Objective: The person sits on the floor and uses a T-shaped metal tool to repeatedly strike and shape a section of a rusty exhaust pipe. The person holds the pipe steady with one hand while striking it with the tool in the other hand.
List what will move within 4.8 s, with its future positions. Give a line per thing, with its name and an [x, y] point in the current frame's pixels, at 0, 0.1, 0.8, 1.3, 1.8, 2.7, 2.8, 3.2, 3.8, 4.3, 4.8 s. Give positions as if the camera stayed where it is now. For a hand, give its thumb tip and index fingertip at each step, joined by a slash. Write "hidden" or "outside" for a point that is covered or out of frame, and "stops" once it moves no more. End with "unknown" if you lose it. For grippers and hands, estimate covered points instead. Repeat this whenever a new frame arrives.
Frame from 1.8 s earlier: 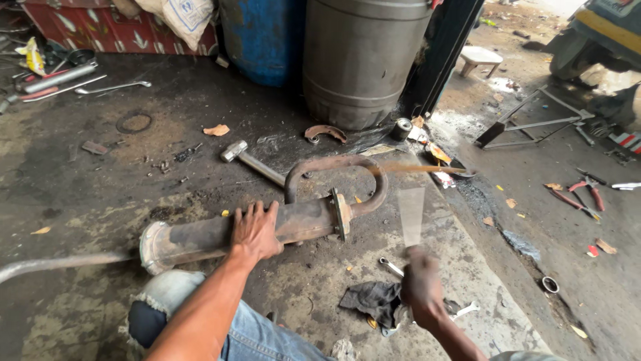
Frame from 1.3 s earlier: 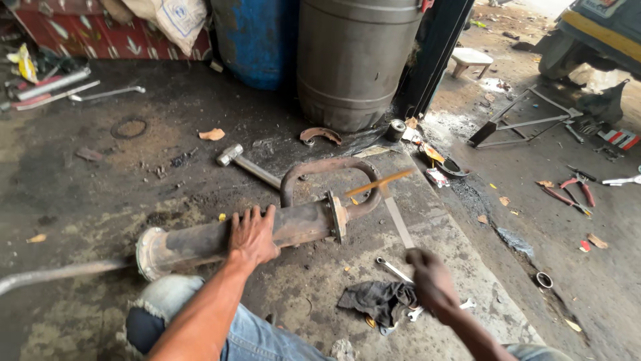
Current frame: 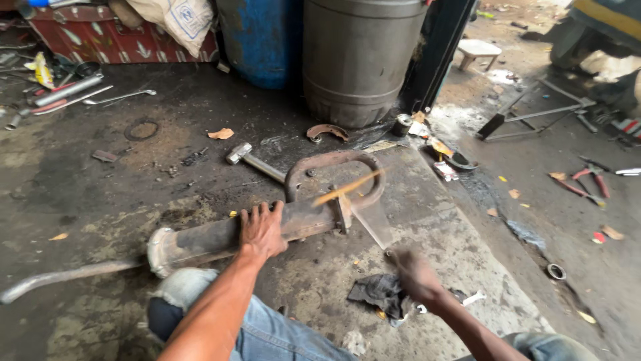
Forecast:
T-shaped metal socket wrench: [372, 223] [394, 205] [419, 206] [408, 199] [458, 201] [406, 204] [456, 197] [429, 204] [461, 202] [396, 195] [272, 181]
right hand: [406, 242]/[399, 244] [420, 234]/[412, 244] [430, 238]/[420, 241] [418, 232]/[417, 228] [449, 234]/[445, 228] [423, 246]/[414, 237] [442, 233]/[438, 228] [416, 239]/[417, 231] [432, 246]/[423, 243] [426, 223]/[417, 210] [316, 198]/[299, 183]

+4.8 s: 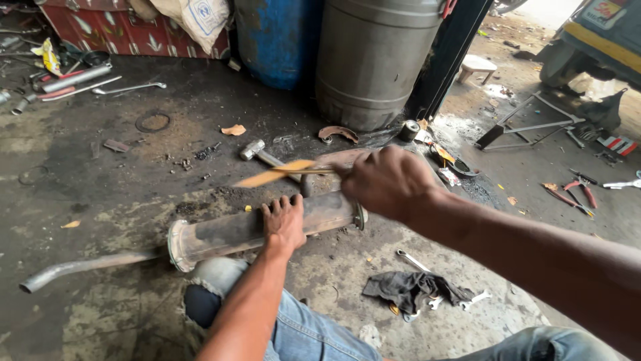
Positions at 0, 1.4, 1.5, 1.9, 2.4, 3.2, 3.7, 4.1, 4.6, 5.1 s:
T-shaped metal socket wrench: [320, 171] [293, 208] [309, 213] [367, 204] [411, 181] [464, 229] [449, 231] [457, 254] [487, 214] [482, 226]
rusty exhaust pipe with muffler: [286, 220] [290, 221] [291, 218] [298, 223] [299, 226] [312, 255] [303, 238] [304, 245] [306, 248] [305, 241]
left hand: [302, 240]/[296, 197] [303, 233]/[302, 195] [301, 233]/[303, 193] [312, 233]/[306, 195] [311, 243]/[310, 201] [316, 275]/[305, 238] [309, 259]/[303, 220] [316, 270]/[302, 235] [326, 270]/[308, 240] [324, 260]/[309, 206]
right hand: [362, 188]/[344, 175] [354, 236]/[333, 215] [368, 235]/[354, 218] [392, 228]/[374, 203] [456, 214]/[442, 190] [471, 243]/[458, 244] [462, 251]/[447, 252] [478, 269]/[467, 261] [493, 238]/[484, 238] [481, 250]/[473, 246]

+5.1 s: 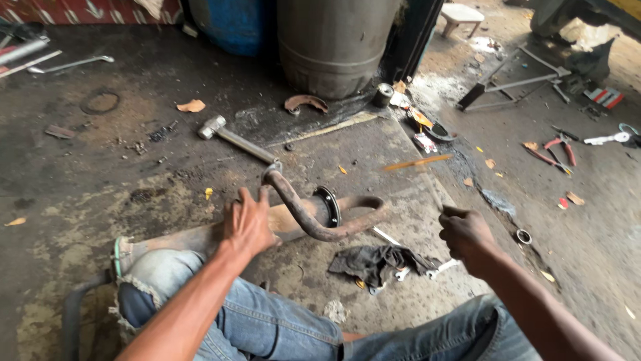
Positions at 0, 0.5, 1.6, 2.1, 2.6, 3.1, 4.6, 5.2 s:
T-shaped metal socket wrench: [439, 196] [404, 224] [398, 231] [464, 204] [399, 233] [467, 214] [364, 217] [369, 226]
left hand: [277, 244]/[258, 189] [270, 240]/[271, 177] [269, 240]/[275, 181] [264, 236]/[274, 182] [271, 242]/[273, 181] [265, 237]/[273, 182] [262, 233]/[270, 174] [270, 242]/[271, 176]
right hand: [436, 221]/[430, 216] [440, 226]/[432, 234] [429, 240]/[424, 241] [460, 225]/[448, 229] [427, 242]/[419, 248] [445, 234]/[439, 233] [401, 255]/[380, 222] [398, 258]/[382, 224]

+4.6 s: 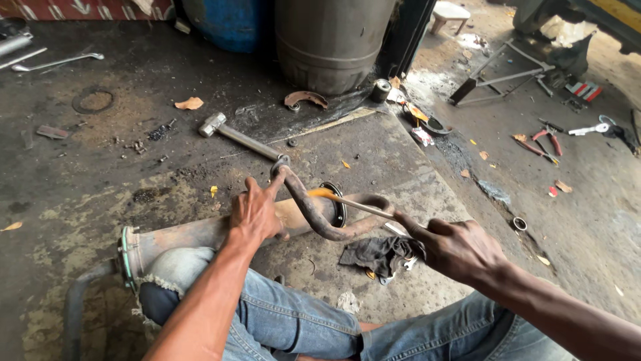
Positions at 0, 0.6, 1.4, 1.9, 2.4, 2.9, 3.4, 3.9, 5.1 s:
T-shaped metal socket wrench: [379, 212] [383, 220] [379, 219] [362, 202] [409, 186] [445, 201] [395, 209] [455, 187] [422, 251]
left hand: [276, 231]/[281, 172] [283, 239]/[282, 174] [271, 228]/[279, 172] [278, 232]/[281, 172] [302, 226]/[282, 173] [302, 229]/[295, 173] [302, 226]/[294, 172] [302, 230]/[294, 174] [299, 229]/[287, 174]
right hand: [416, 247]/[395, 215] [413, 250]/[396, 217] [415, 248]/[395, 217] [414, 236]/[382, 203] [427, 209]/[417, 206] [445, 220]/[437, 218] [428, 222]/[418, 221] [450, 209]/[442, 203] [447, 237]/[446, 219]

